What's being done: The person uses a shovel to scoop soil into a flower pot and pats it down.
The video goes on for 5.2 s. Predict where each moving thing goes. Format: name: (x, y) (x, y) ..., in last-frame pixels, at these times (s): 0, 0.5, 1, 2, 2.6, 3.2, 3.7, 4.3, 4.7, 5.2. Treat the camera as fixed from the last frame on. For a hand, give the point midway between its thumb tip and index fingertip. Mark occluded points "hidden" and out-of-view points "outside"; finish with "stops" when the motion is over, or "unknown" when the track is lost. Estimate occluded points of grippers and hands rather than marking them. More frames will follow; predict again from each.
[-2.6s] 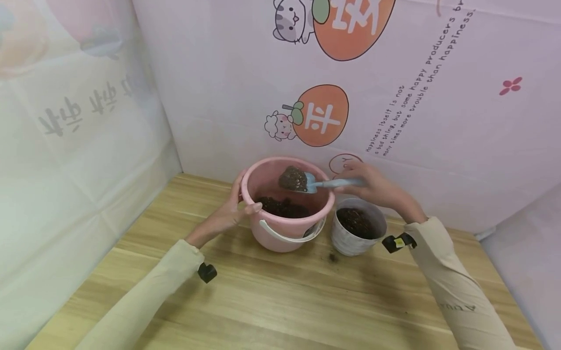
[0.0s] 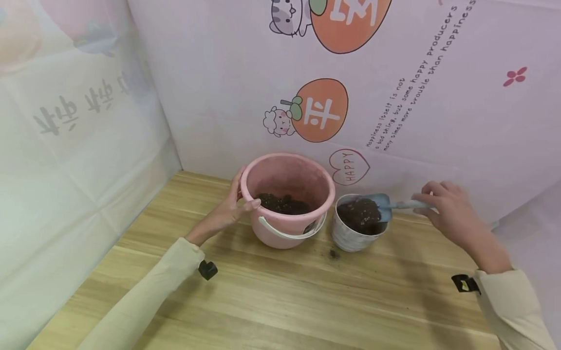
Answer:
pink bucket with white handle: (287, 201) (287, 201) (287, 201) (279, 198) (276, 196) (270, 196) stops
left hand: (257, 183) (256, 181) (253, 175) (244, 173) (242, 170) (237, 167) (261, 162) (310, 198) (339, 231) (351, 230)
right hand: (420, 206) (425, 200) (427, 200) (424, 202) (420, 207) (420, 209) (418, 211) (412, 214) stops

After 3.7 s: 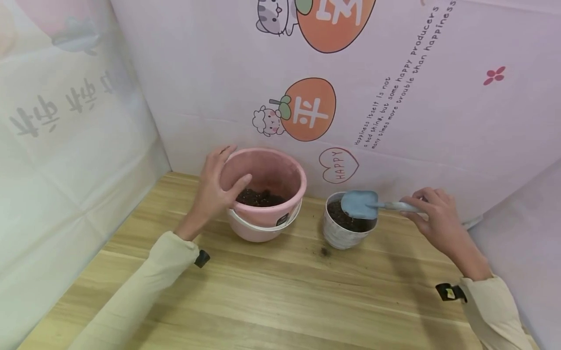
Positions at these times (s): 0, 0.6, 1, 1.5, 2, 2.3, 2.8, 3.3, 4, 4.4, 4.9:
small blue garden shovel: (380, 205) (376, 206) (375, 207) (375, 208) (372, 216) (372, 222) (379, 214) (375, 211) (383, 212) (386, 212) (379, 209)
left hand: (250, 162) (299, 196) (329, 228) (341, 227) (353, 218) stops
right hand: (405, 208) (400, 211) (398, 212) (396, 212) (393, 219) (392, 223) (397, 217) (394, 213) (401, 214) (402, 214) (398, 209)

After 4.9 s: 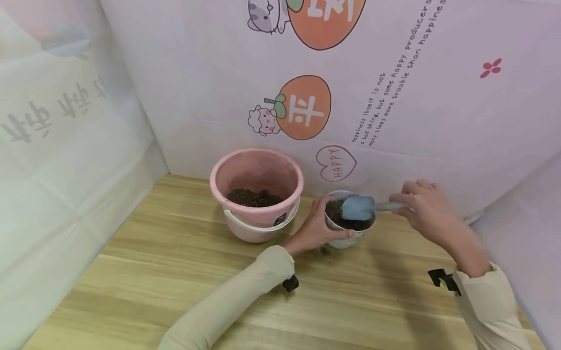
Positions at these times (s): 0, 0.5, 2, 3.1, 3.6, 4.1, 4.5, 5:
right hand: (396, 207) (388, 216) (395, 218) (399, 209) stops

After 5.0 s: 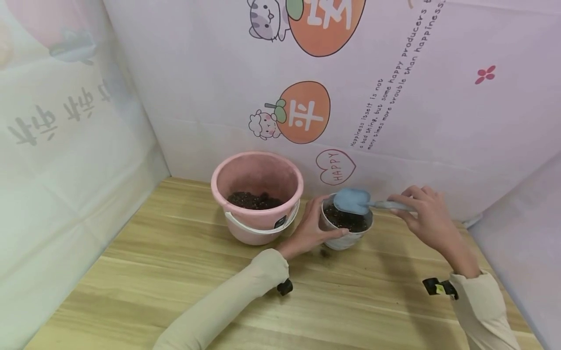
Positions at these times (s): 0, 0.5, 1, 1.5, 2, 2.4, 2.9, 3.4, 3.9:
small blue garden shovel: (373, 203) (371, 199) (371, 200) (373, 202) (370, 201) (368, 196) (363, 193) (359, 190) (353, 188)
left hand: (343, 212) (340, 212) (336, 212) (333, 216) (336, 219) (338, 217) (335, 206) (327, 197) (293, 175)
right hand: (395, 208) (394, 204) (393, 206) (393, 208) (389, 207) (389, 203) (383, 199) (379, 196) (375, 195)

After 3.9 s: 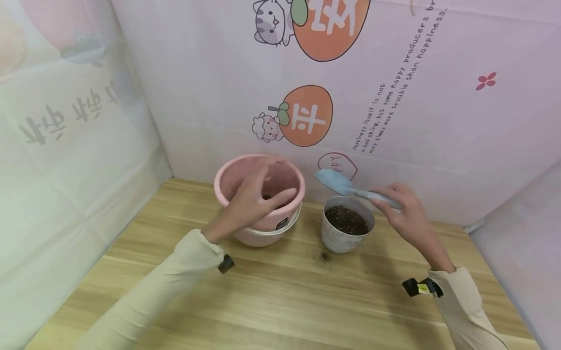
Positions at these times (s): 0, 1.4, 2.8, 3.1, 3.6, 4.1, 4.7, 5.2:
small blue garden shovel: (355, 191) (335, 180) (308, 175) (304, 176) (294, 180) (285, 183) (281, 193) (281, 199)
left hand: (296, 177) (233, 164) (234, 169) (231, 170) stops
right hand: (377, 197) (357, 186) (330, 177) (324, 177) (312, 179) (300, 183) (294, 188) (290, 194)

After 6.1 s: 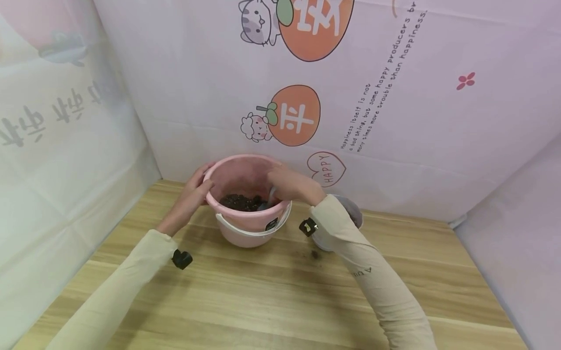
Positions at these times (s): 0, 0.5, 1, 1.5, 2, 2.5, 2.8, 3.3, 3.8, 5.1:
small blue garden shovel: (270, 198) (267, 200) (265, 200) (261, 199) (268, 187) (275, 182) (284, 179) (314, 174) (352, 178) (358, 202)
right hand: (276, 200) (272, 201) (275, 198) (275, 195) (285, 183) (295, 179) (305, 176) (337, 174) (377, 179) (376, 201)

